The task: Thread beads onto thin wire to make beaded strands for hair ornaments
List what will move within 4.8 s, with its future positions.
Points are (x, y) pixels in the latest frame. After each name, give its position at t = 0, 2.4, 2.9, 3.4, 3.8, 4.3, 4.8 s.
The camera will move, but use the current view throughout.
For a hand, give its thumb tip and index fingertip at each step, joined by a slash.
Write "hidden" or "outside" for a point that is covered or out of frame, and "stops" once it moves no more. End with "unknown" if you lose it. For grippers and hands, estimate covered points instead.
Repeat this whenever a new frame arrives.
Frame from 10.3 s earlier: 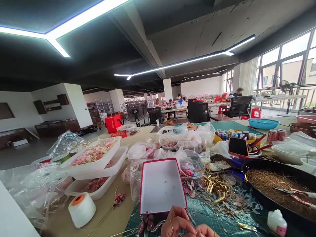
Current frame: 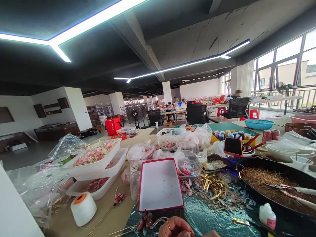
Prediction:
thin wire strand with small pale beads: hidden hidden hidden (198, 232) (202, 225) outside outside

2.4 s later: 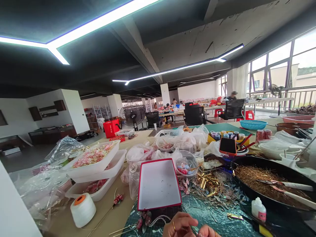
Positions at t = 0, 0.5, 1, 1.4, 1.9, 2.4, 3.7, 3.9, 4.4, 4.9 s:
thin wire strand with small pale beads: hidden hidden (193, 224) (197, 217) (197, 230) (196, 229) (200, 218) (201, 213) (198, 218) (198, 216)

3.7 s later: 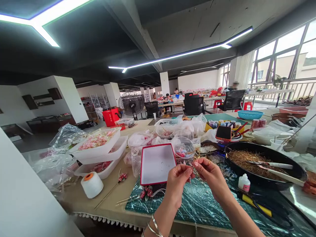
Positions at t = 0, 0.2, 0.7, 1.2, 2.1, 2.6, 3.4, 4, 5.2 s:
thin wire strand with small pale beads: (194, 186) (195, 182) (193, 185) (192, 184) (184, 176) (184, 174) (182, 171) (182, 169) (184, 165)
left hand: (192, 169)/(193, 171) (194, 169)/(196, 170) (190, 155)/(191, 156) (185, 141)/(186, 142) (174, 129)/(175, 129) (173, 127)/(174, 128) (165, 124)/(166, 124) (164, 123)/(165, 123) (169, 121)/(170, 122)
right hand: (196, 165)/(194, 166) (194, 162)/(193, 164) (193, 163)/(187, 163) (193, 170)/(188, 173) (192, 185)/(183, 184) (191, 191)/(184, 183) (190, 192)/(186, 183) (191, 185)/(187, 183) (192, 181)/(189, 185)

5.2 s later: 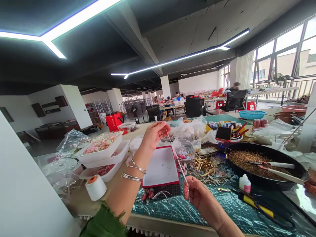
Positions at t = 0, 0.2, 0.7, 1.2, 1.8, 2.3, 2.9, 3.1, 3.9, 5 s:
thin wire strand with small pale beads: (180, 165) (180, 165) (182, 165) (184, 167) (186, 166) (187, 168) (188, 170) (189, 171) (191, 172) (197, 161)
left hand: (165, 124)/(167, 125) (166, 124)/(168, 124) (168, 124)/(169, 125) (170, 125)/(172, 126) (172, 126)/(174, 127) (173, 126)/(175, 127) (174, 126)/(175, 128) (174, 126)/(176, 128) (179, 131)/(181, 133) (196, 162)/(198, 165)
right hand: (189, 181)/(187, 185) (189, 180)/(184, 181) (189, 182)/(188, 182) (191, 180)/(187, 181) (193, 179)/(189, 182) (193, 178)/(189, 182) (193, 178)/(188, 181) (194, 177)/(188, 181) (195, 176)/(188, 180) (198, 149)/(196, 152)

